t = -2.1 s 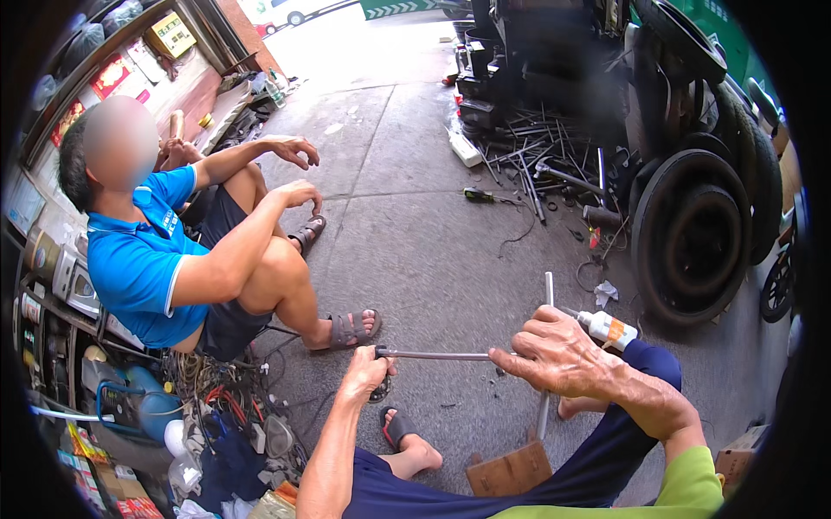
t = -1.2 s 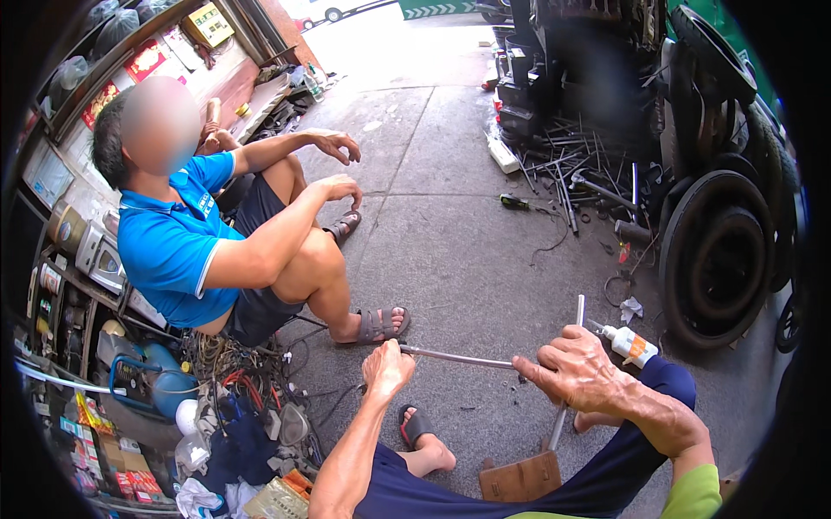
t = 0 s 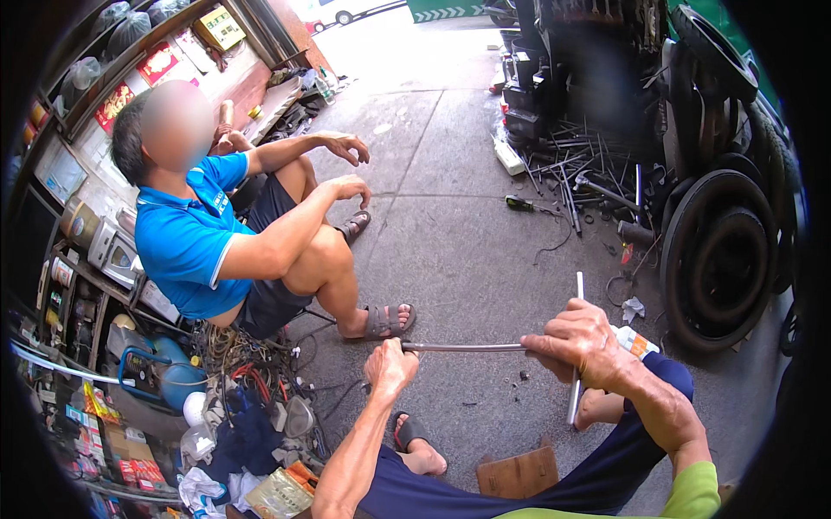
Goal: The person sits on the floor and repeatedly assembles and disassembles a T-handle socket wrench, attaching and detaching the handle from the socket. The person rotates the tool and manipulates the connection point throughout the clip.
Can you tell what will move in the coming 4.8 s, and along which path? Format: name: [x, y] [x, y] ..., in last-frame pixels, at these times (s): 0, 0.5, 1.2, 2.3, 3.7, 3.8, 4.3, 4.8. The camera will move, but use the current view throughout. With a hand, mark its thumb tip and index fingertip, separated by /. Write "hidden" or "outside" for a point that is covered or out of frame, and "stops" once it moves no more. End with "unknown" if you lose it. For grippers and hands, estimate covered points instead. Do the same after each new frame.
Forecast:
steel T-handle socket wrench: [493, 348] [493, 351] [473, 361] [473, 362] [506, 333] [508, 334] [519, 335] [521, 335]
black round horn with bracket: [401, 345] [397, 386] [392, 406] [391, 406] [464, 412] [467, 413] stops
left hand: [409, 350]/[400, 351] [409, 368]/[417, 364] [405, 378]/[404, 385] [401, 379]/[403, 383] [478, 381]/[478, 388] [481, 384]/[480, 391] [490, 393]/[491, 398] [488, 384]/[491, 387]
right hand: [538, 359]/[526, 341] [536, 352]/[528, 339] [512, 364]/[507, 350] [511, 368]/[512, 358] [575, 228]/[552, 300] [567, 224]/[555, 297] [564, 236]/[558, 293] [578, 238]/[560, 290]

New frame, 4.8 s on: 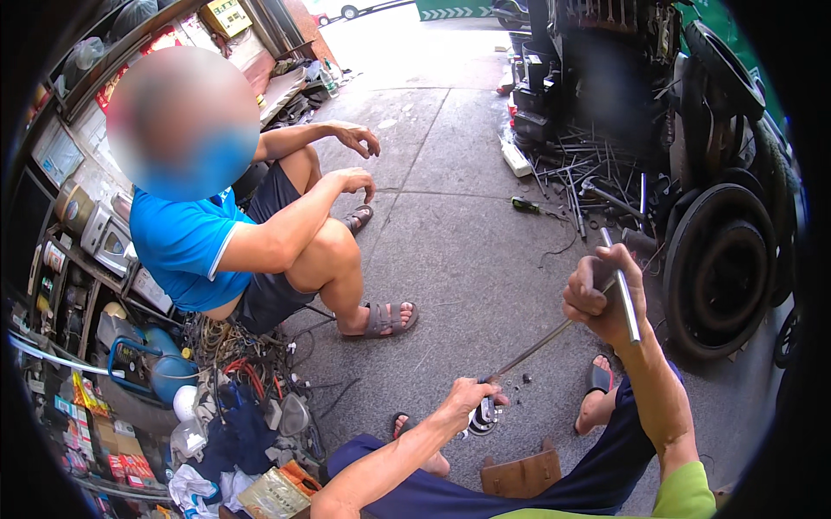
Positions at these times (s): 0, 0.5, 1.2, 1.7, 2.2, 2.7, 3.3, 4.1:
steel T-handle socket wrench: [548, 337] [549, 335] [532, 348] [506, 327] [468, 343] [462, 347] [480, 349] [486, 343]
black round horn with bracket: [482, 416] [473, 419] [459, 416] [377, 331] [353, 322] [353, 326] [365, 334] [373, 340]
left hand: [499, 387]/[500, 389] [485, 392]/[488, 395] [468, 389]/[470, 400] [383, 331]/[384, 328] [360, 317]/[363, 313] [359, 325]/[365, 321] [369, 336]/[373, 334] [387, 339]/[391, 335]
right hand: [606, 242]/[589, 292] [596, 272]/[585, 244] [580, 285]/[580, 283] [613, 254]/[571, 308] [527, 361]/[515, 345] [524, 363]/[511, 350] [532, 371]/[516, 353] [548, 334]/[532, 336]

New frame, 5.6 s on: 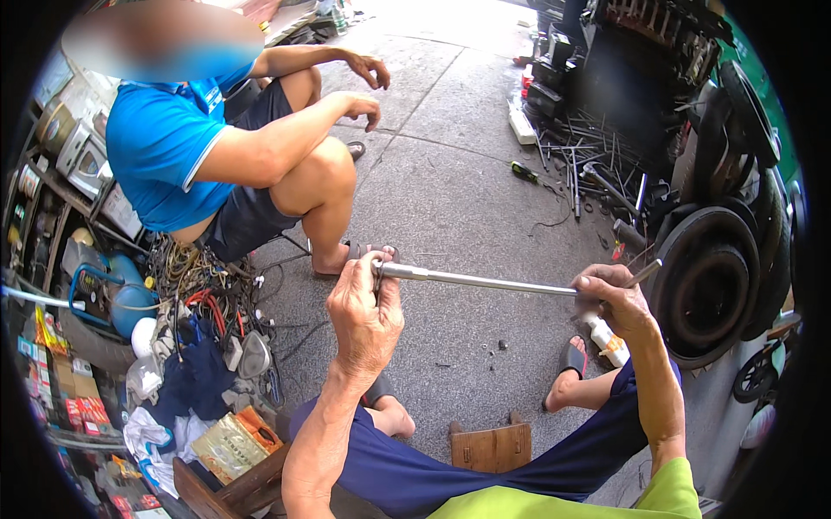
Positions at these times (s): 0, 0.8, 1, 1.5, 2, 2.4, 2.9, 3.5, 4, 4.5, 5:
steel T-handle socket wrench: [500, 284] [521, 287] [521, 284] [523, 277] [533, 272] [524, 268] [524, 268] [507, 278] [551, 268] [526, 280] [531, 271]
black round horn with bracket: [378, 275] [401, 309] [400, 308] [406, 290] [396, 298] [380, 288] [380, 284] [351, 245] [492, 303] [494, 300] [507, 306]
small open-end spanner: hidden [391, 348] [394, 343] [398, 332] [413, 281] [397, 270] hidden hidden [461, 323] [478, 328] [505, 334]
left hand: [390, 269]/[383, 258] [402, 291]/[414, 262] [403, 285]/[408, 259] [408, 285]/[401, 260] [413, 304]/[412, 259] [403, 291]/[393, 248] [406, 278]/[399, 247] [343, 244]/[338, 228] [459, 277]/[466, 259] [481, 291]/[482, 262] [494, 298]/[494, 280]
right hand: [583, 281]/[576, 286] [599, 278]/[598, 273] [606, 281]/[604, 274] [609, 280]/[608, 275] [615, 274]/[614, 272] [611, 275]/[610, 270] [610, 274]/[609, 271] [611, 282]/[580, 285] [536, 288]/[526, 288] [510, 319]/[502, 296] [521, 297]/[507, 285]

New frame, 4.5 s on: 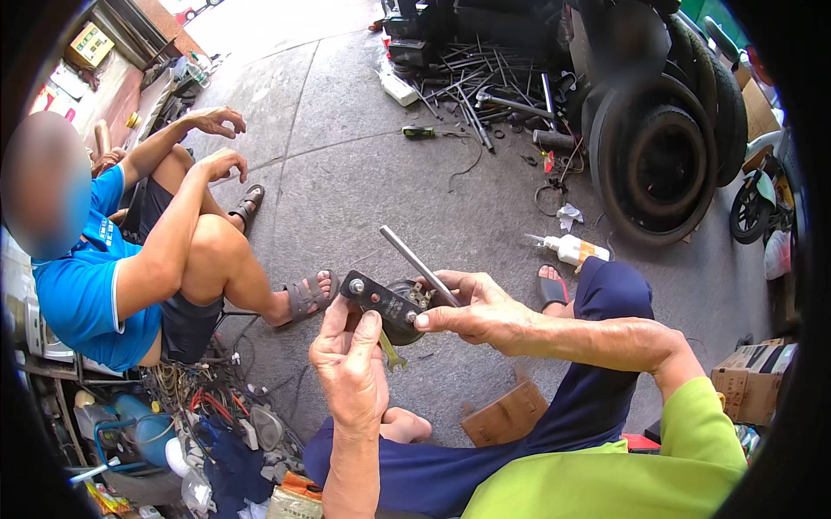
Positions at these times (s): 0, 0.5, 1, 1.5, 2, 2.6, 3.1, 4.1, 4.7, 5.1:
steel T-handle socket wrench: [426, 271] [427, 259] [422, 260] [429, 265] [412, 279] [385, 289] [391, 297] [428, 282] [415, 297] [427, 309]
black round horn with bracket: [397, 311] [414, 310] [409, 311] [411, 309] [404, 323] [406, 323] [391, 324] [288, 334] [280, 347] [295, 363]
small open-end spanner: [390, 350] [421, 344] [401, 356] [401, 362] [404, 383] hidden hidden hidden hidden hidden
left hand: [373, 313]/[363, 282] [390, 314]/[384, 293] [372, 312]/[376, 299] [386, 316]/[386, 296] [396, 317]/[388, 298] [410, 310]/[420, 304] [387, 316]/[388, 322] [298, 318]/[302, 319] [294, 328]/[290, 326] [306, 338]/[298, 336]
right hand: [420, 327]/[413, 295] [422, 298]/[414, 281] [414, 310]/[414, 290] [419, 304]/[426, 290] [415, 310]/[418, 312] [419, 322]/[414, 312] [407, 339]/[413, 317] [552, 230]/[517, 243] [539, 235]/[506, 254] [542, 238]/[541, 270]

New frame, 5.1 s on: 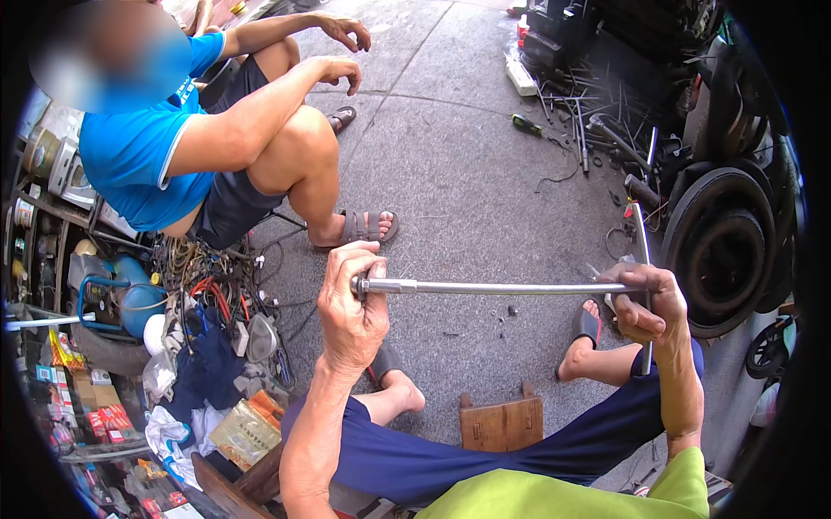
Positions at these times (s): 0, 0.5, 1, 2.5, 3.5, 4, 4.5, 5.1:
steel T-handle socket wrench: [506, 288] [503, 295] [547, 294] [587, 246] [614, 251] [616, 246] [627, 210] [618, 202]
black round horn with bracket: [360, 288] [361, 300] [409, 302] [491, 373] [497, 365] [484, 346] hidden hidden
left hand: [384, 266]/[376, 261] [394, 273]/[381, 271] [428, 298]/[422, 308] [497, 336]/[506, 345] [501, 325]/[511, 332] [486, 306]/[485, 305] [482, 304]/[492, 314] [481, 299]/[490, 307]
right hand: [633, 270]/[622, 297] [623, 274]/[611, 296] [670, 240]/[638, 252] [590, 217]/[578, 230] [617, 219]/[608, 247] [614, 232]/[621, 252] [595, 224]/[602, 251] [596, 227]/[604, 237]

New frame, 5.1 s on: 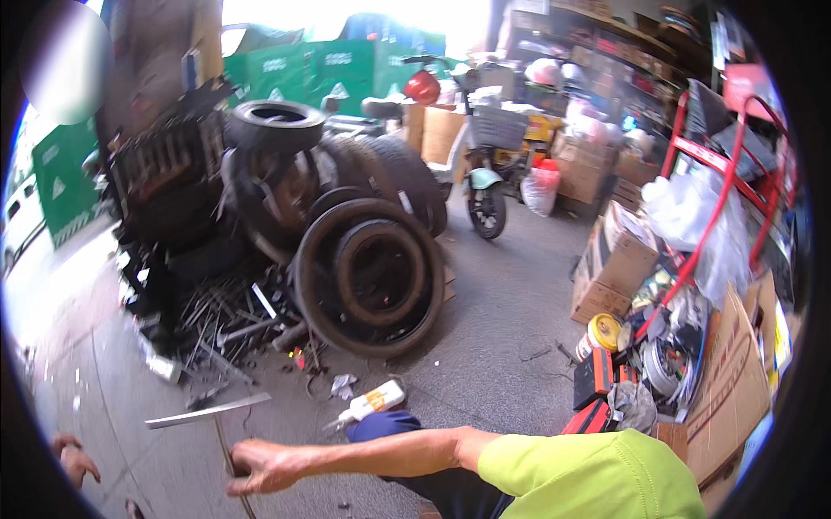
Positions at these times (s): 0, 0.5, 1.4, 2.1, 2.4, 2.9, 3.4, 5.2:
steel T-handle socket wrench: [229, 461] [253, 494] [248, 497] [242, 502] [249, 500] stops
right hand: [234, 494]/[254, 479] [224, 469]/[254, 472] [220, 453]/[239, 468] [233, 469]/[235, 475] [220, 454]/[241, 475] [231, 475]/[248, 474] [224, 456]/[247, 481] [255, 496]/[263, 483]

